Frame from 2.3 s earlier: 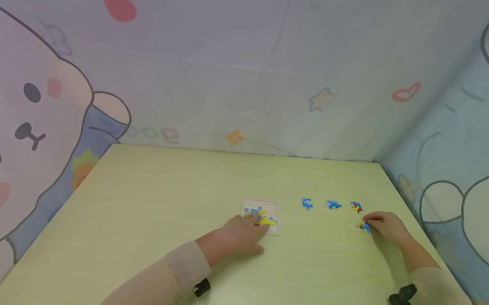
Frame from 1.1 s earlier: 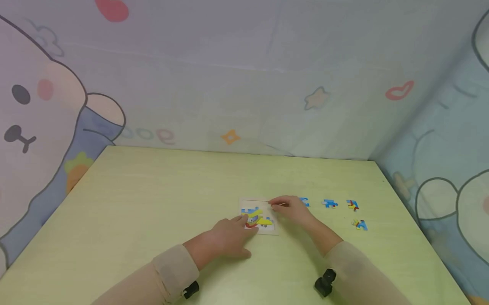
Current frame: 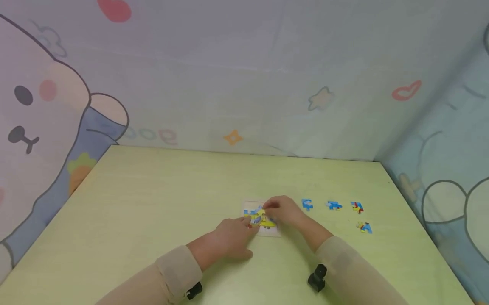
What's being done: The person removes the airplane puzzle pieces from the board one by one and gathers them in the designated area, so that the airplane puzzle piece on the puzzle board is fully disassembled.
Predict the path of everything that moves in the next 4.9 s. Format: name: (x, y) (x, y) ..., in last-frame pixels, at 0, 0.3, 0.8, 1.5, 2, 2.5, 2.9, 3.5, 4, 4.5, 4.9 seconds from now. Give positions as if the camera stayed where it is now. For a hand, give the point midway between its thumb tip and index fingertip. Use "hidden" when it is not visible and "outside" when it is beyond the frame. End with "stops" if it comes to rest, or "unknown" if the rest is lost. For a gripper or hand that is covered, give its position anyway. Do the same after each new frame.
yellow and blue puzzle piece with airplane window and wing: (261, 217) (262, 212) (276, 212) (310, 216) (329, 218) (334, 220) (337, 221) stops
right hand: (261, 207) (264, 204) (276, 204) (308, 205) (326, 209) (332, 212) (334, 214) (336, 214) (331, 203) (301, 200) (270, 203)

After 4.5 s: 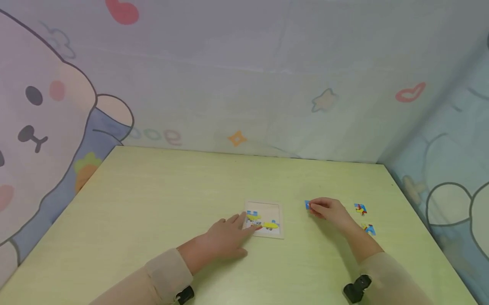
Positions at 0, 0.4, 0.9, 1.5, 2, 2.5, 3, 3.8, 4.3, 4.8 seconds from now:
blue-topped puzzle edge piece with yellow stripe: (253, 216) (253, 216) (253, 216) (253, 216) (261, 214) (283, 214) (299, 218) (315, 224) stops
right hand: (305, 201) (274, 204) (255, 209) (255, 207) (263, 206) (283, 207) (298, 211) (312, 215) (289, 214) (273, 217)

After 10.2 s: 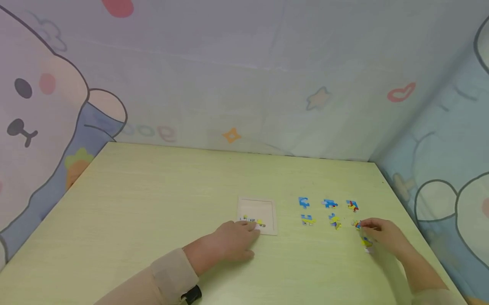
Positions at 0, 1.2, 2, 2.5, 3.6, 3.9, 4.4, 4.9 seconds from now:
white, yellow and red puzzle edge piece: (257, 224) (257, 224) (257, 224) (279, 222) (334, 234) (341, 238) (342, 240) hidden
left hand: (253, 237) (245, 239) (246, 239) (246, 239) (246, 239) (244, 239) (245, 234) (241, 236)
right hand: (350, 222) (259, 217) (260, 216) (280, 215) (331, 225) (336, 229) (334, 228) (298, 218)

